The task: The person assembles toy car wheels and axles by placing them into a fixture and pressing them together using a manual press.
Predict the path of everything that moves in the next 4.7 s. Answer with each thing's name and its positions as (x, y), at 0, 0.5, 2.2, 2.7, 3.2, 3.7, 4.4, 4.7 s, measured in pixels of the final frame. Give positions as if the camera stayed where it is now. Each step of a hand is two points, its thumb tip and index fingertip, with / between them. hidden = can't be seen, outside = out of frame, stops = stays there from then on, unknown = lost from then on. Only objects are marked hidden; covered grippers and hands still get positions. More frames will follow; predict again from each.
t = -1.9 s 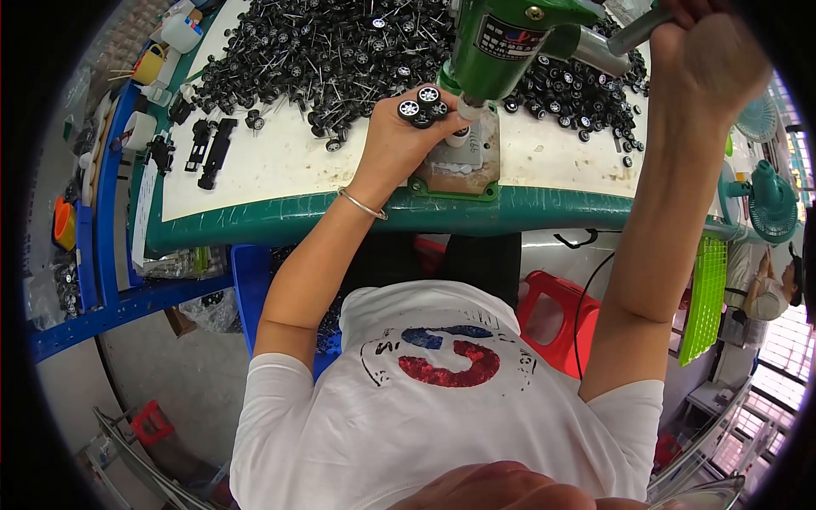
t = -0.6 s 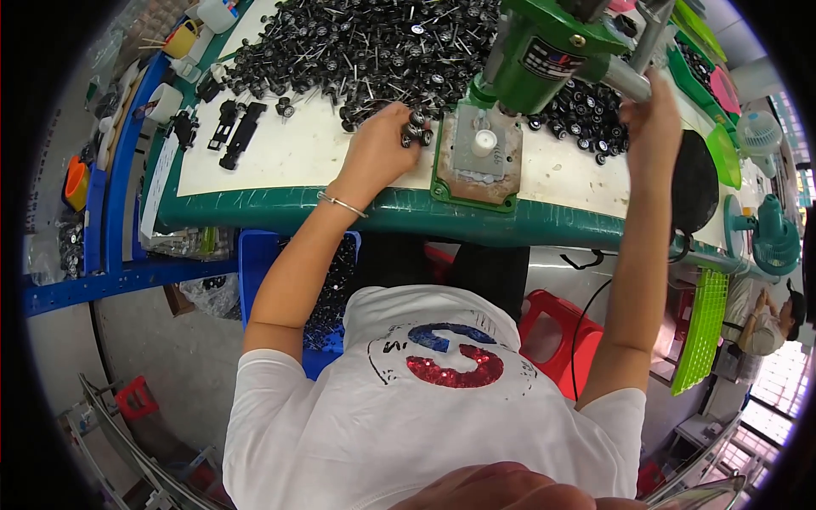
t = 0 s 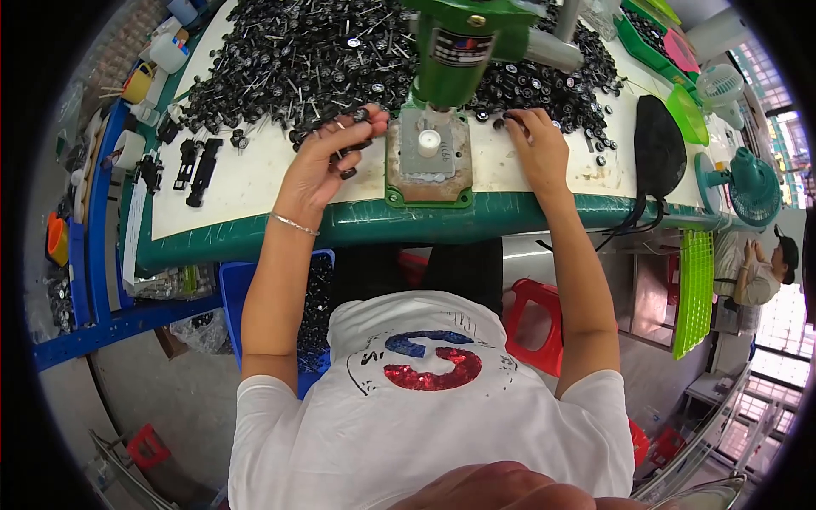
metal press lever: (569, 18) (569, 18) hidden hidden hidden (544, 3) (518, 3) (414, 7)
bunch of black wheeled axles: (349, 138) (377, 120) (399, 108) (396, 111) (397, 116) (400, 122) (399, 128) (408, 122)
black toy wheel: (500, 124) (429, 137) (432, 140) (432, 140) (432, 140) (432, 140) hidden hidden
left hand: (365, 126)/(374, 112) (407, 128)/(400, 125) (435, 127)/(431, 117) (435, 128)/(429, 117) (434, 131)/(429, 121) (436, 135)/(433, 125) stops
right hand: (509, 124)/(512, 116) (443, 147)/(443, 137) unknown

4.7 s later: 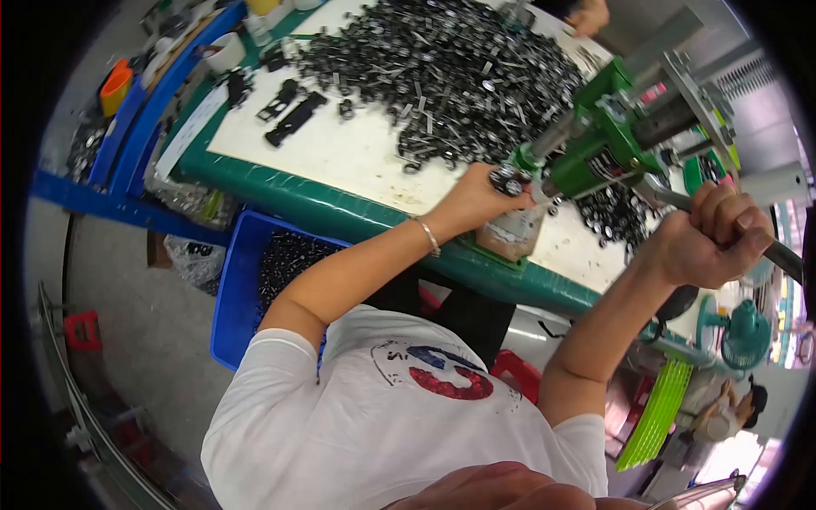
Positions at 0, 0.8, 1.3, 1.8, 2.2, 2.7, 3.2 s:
metal press lever: (676, 200) (693, 159) (678, 166) stops
bunch of black wheeled axles: (509, 180) (312, 253) hidden hidden hidden hidden hidden
black toy wheel: (552, 210) (552, 210) (552, 210) (553, 207) (551, 213) (552, 206) (520, 202)
left hand: (530, 204)/(526, 196) (308, 274)/(305, 246) (417, 180)/(421, 167) (488, 156)/(489, 152) (445, 173)/(450, 161) (470, 170)/(476, 158) (475, 178)/(480, 163)
right hand: (774, 243)/(744, 215) (728, 154)/(715, 135) (561, 224)/(564, 217) (551, 215)/(557, 204) (552, 222)/(558, 215) (550, 217)/(557, 203) (519, 216)/(523, 197)

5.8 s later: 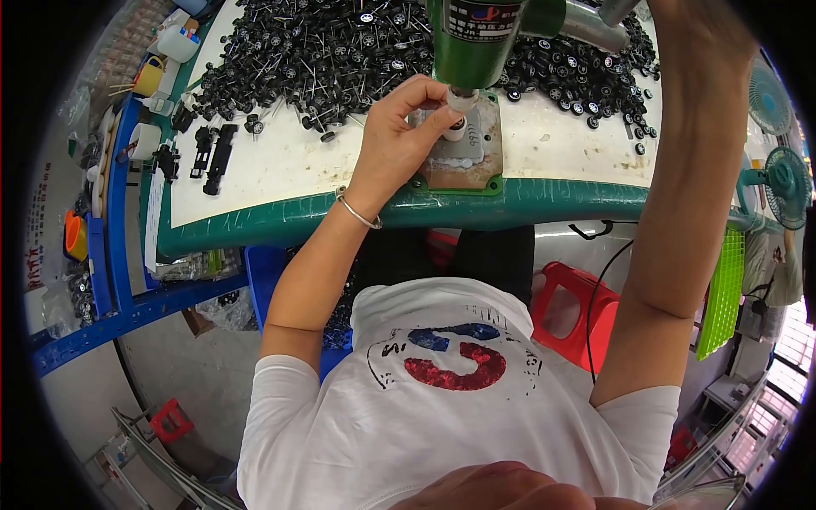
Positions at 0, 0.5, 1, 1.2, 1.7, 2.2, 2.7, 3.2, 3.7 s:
metal press lever: hidden hidden (625, 5) (624, 12) outside outside outside stops
bunch of black wheeled axles: (453, 110) (446, 112) hidden hidden hidden (441, 93) (370, 128) (329, 128) (351, 121)
left hand: (462, 113)/(458, 108) (453, 118)/(450, 110) (452, 117)/(450, 109) (456, 120)/(455, 113) (462, 119)/(457, 112) (434, 109)/(433, 103) (370, 138)/(375, 127) (341, 130)/(347, 120) (377, 124)/(373, 123)

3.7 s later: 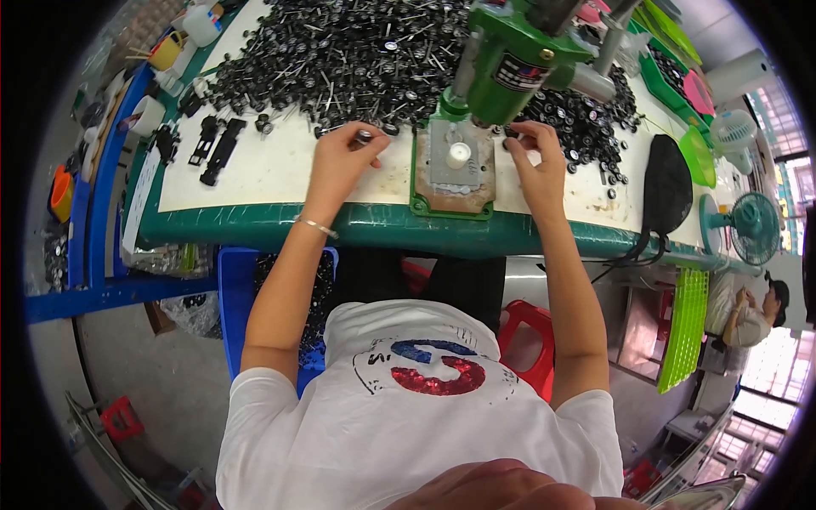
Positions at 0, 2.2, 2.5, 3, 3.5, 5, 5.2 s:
metal press lever: (609, 45) (636, 64) (644, 70) (623, 60) (619, 50) (613, 44) (613, 44)
bunch of black wheeled axles: (365, 136) (435, 140) (431, 143) (442, 141) (358, 135) (421, 131) (435, 137)
black toy wheel: (511, 134) (463, 155) (463, 155) hidden hidden hidden hidden
black toy wheel: hidden (510, 144) (510, 144) (510, 144) (510, 144) (461, 151) (464, 151)
left hand: (388, 144)/(384, 143) (470, 147)/(471, 137) (463, 149)/(465, 138) (473, 144)/(473, 138) (386, 134)/(391, 130) (443, 143)/(446, 129) (455, 150)/(456, 138)

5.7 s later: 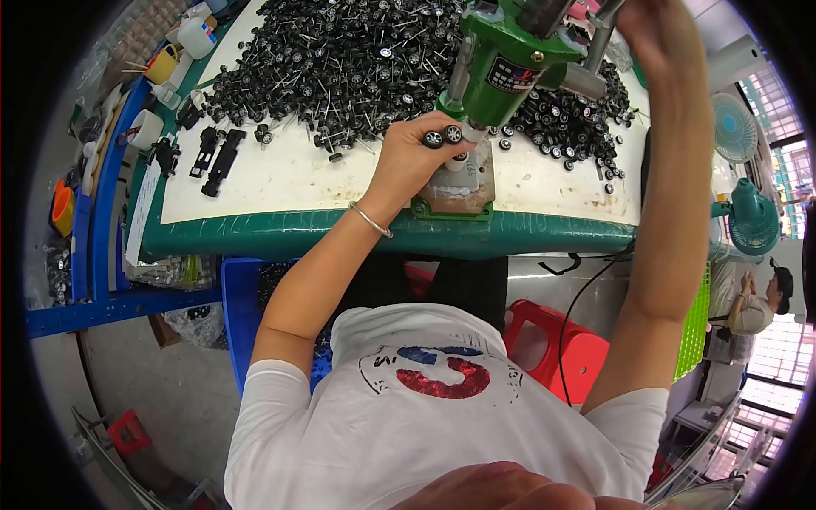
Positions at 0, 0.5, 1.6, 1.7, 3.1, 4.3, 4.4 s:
metal press lever: (602, 36) (607, 55) (598, 41) stops
bunch of black wheeled axles: (442, 136) (437, 142) (412, 138) (405, 138) hidden hidden hidden
black toy wheel: (505, 144) (505, 144) (505, 144) (505, 144) (505, 144) (477, 146) (461, 153)
left hand: (470, 150)/(468, 138) (466, 153)/(464, 140) (432, 133)/(430, 123) (423, 132)/(420, 124) (291, 192)/(280, 167) (332, 173)/(331, 166) (342, 172)/(341, 165)

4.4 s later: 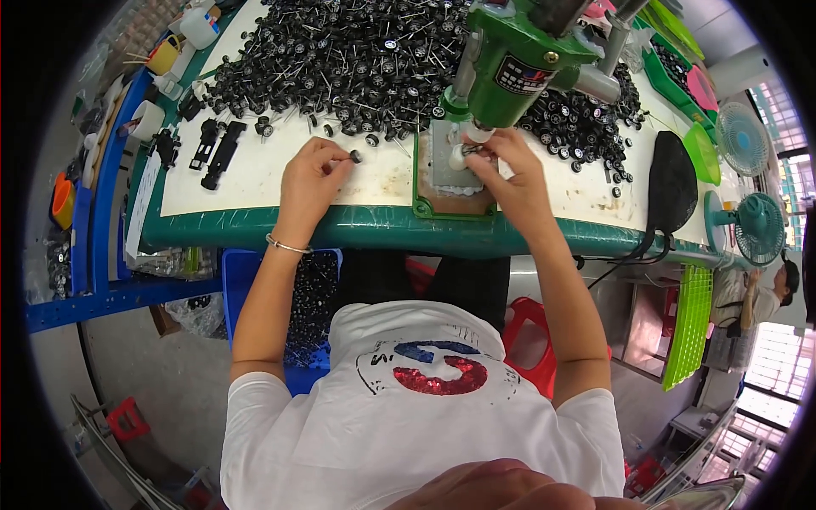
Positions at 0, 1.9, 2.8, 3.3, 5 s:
black wheeled axle: (353, 157) hidden (307, 143) (347, 141) (444, 132)
black toy wheel: hidden hidden hidden (520, 126) (467, 155)
left hand: (346, 164)/(345, 158) (466, 150)/(469, 139) (318, 136)/(314, 130) (350, 151)/(348, 142) (476, 145)/(477, 133)

